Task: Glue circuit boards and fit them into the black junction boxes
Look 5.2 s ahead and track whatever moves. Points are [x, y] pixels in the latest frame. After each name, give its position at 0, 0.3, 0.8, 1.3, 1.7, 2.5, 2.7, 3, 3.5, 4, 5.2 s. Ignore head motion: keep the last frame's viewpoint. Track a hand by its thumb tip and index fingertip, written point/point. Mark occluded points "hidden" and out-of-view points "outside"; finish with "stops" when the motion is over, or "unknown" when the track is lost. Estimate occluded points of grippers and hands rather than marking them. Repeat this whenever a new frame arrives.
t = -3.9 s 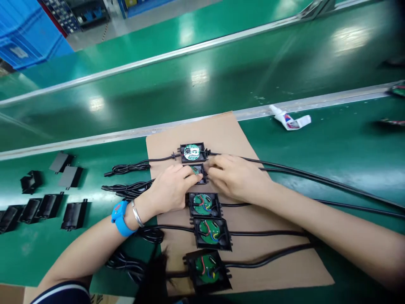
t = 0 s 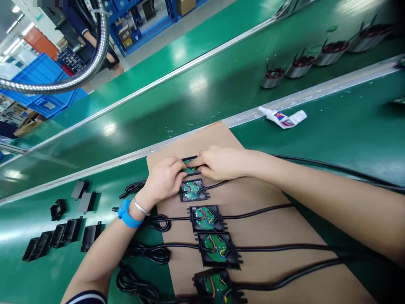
bunch of wired junction boxes: [206, 218] [206, 218] [206, 218] [206, 218] [206, 218] [206, 218] [206, 218] [206, 218] [205, 219] [209, 220] [209, 232]
left hand: [181, 171]/[183, 168] [185, 178]/[192, 176] [185, 178]/[193, 177] [185, 180]/[196, 174] [186, 179]/[198, 170] [175, 175]/[178, 177] [176, 176]/[177, 178] [179, 195]/[181, 193] [188, 216]/[189, 213] [199, 254]/[200, 242] [151, 291]/[146, 286]
right hand: [202, 167]/[186, 165] [212, 163]/[203, 162] [206, 165]/[211, 172] [207, 167]/[205, 169] [204, 165]/[203, 169] [181, 183]/[184, 179] [183, 178]/[190, 180] [186, 204]/[185, 192] [204, 229]/[195, 215] [210, 267]/[204, 241] [288, 279]/[275, 260]

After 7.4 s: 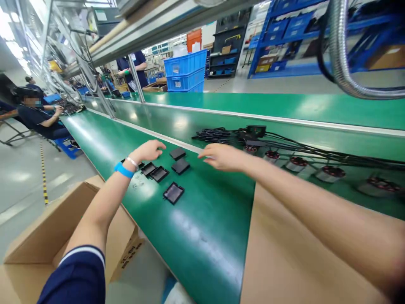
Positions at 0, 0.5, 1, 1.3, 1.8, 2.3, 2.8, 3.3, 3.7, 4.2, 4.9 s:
empty black junction box: [178, 154] [178, 154] [178, 154] [178, 154] [162, 148] [135, 170] [152, 177] [295, 203] [349, 230] [379, 254] outside
empty black junction box: [181, 166] [178, 168] [179, 164] [193, 177] [172, 194] [165, 192] [241, 178] outside outside outside outside
empty black junction box: [173, 193] [173, 193] [173, 193] [173, 193] [173, 193] [171, 205] [275, 178] outside outside outside outside
empty black junction box: [160, 174] [160, 172] [161, 173] [161, 175] [161, 175] [157, 172] [211, 174] outside [347, 285] [339, 295] outside
left hand: [163, 151]/[168, 148] [161, 170]/[160, 167] [157, 171]/[161, 167] [163, 159]/[162, 157] [161, 146]/[163, 146] [134, 166]/[137, 167] [155, 173]/[156, 174] [288, 197]/[297, 198] [343, 216]/[350, 214] [343, 235]/[354, 230] [338, 210]/[331, 204]
right hand: [211, 159]/[204, 156] [188, 173]/[183, 169] [183, 172]/[183, 165] [196, 173]/[191, 172] [178, 203]/[176, 199] [169, 200]/[160, 184] [210, 183]/[202, 175] outside/[340, 295] outside/[322, 289] outside/[310, 292] outside

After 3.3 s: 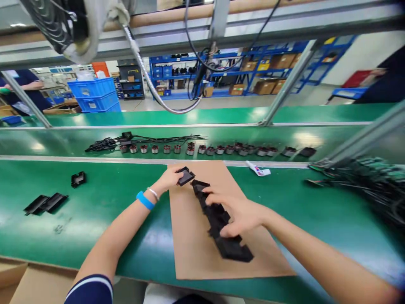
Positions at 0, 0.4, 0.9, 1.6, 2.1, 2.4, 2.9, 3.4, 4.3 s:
empty black junction box: [185, 176] [204, 178] [210, 182] [217, 177] stops
empty black junction box: [221, 226] [215, 223] [213, 230] [227, 221] [227, 221] [227, 221] hidden hidden hidden
empty black junction box: [233, 248] [225, 245] [219, 253] [222, 245] stops
empty black junction box: [210, 205] [210, 203] [209, 210] [220, 203] [220, 203] [220, 203] hidden hidden hidden
bunch of circuit boards with black cables: [329, 176] [329, 176] [329, 176] [329, 176] [329, 176] [329, 176] [331, 174] [281, 185] [267, 196]
left hand: [184, 175]/[187, 173] [203, 173]/[206, 171] [205, 182]/[208, 177] [200, 171]/[200, 170] [200, 171]/[199, 170] [251, 170]/[244, 167] [357, 184]/[340, 188] outside/[402, 193] outside/[398, 188]
right hand: [222, 233]/[208, 210] [219, 238]/[208, 214] [214, 248]/[205, 220] [248, 201]/[246, 186] outside outside [387, 167]/[400, 172] [370, 198]/[361, 198] outside

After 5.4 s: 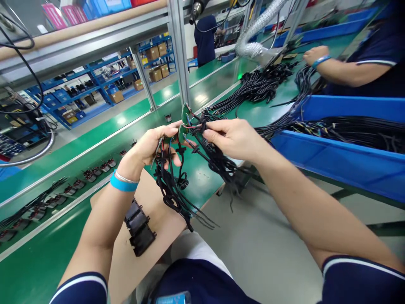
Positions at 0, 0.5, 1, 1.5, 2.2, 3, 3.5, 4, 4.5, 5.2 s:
bunch of circuit boards with black cables: [178, 152] [175, 160] [172, 164] [169, 163] [171, 164] [168, 162] [163, 169] [162, 169] [166, 170] [168, 178]
left hand: [175, 132]/[190, 125] [167, 131]/[186, 127] [165, 133]/[184, 134] [155, 136]/[177, 130] [160, 140]/[181, 137] [145, 149]/[172, 143] [141, 149]/[166, 140] [142, 150]/[166, 141] [147, 149]/[168, 139] [147, 149]/[163, 138]
right hand: [205, 133]/[210, 141] [189, 148]/[197, 155] [198, 174]/[196, 172] [222, 149]/[225, 151] [195, 149]/[200, 152] [197, 138]/[194, 136] [209, 173]/[212, 174] [226, 137]/[224, 134] [198, 193]/[194, 188] [184, 188]/[192, 187]

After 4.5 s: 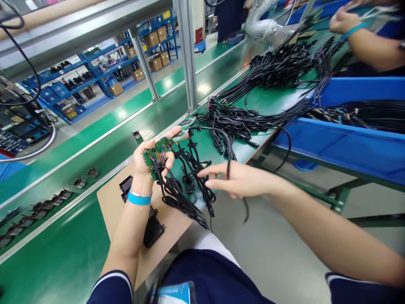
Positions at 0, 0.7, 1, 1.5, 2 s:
bunch of circuit boards with black cables: [174, 162] [176, 170] stops
left hand: [154, 140]/[176, 129] [153, 140]/[170, 128] [157, 139]/[171, 129] [157, 140]/[168, 131] [155, 139]/[166, 131]
right hand: [210, 186]/[204, 180] [195, 180]/[203, 180] [183, 191]/[192, 189] [185, 186]/[189, 190] [183, 184]/[188, 183]

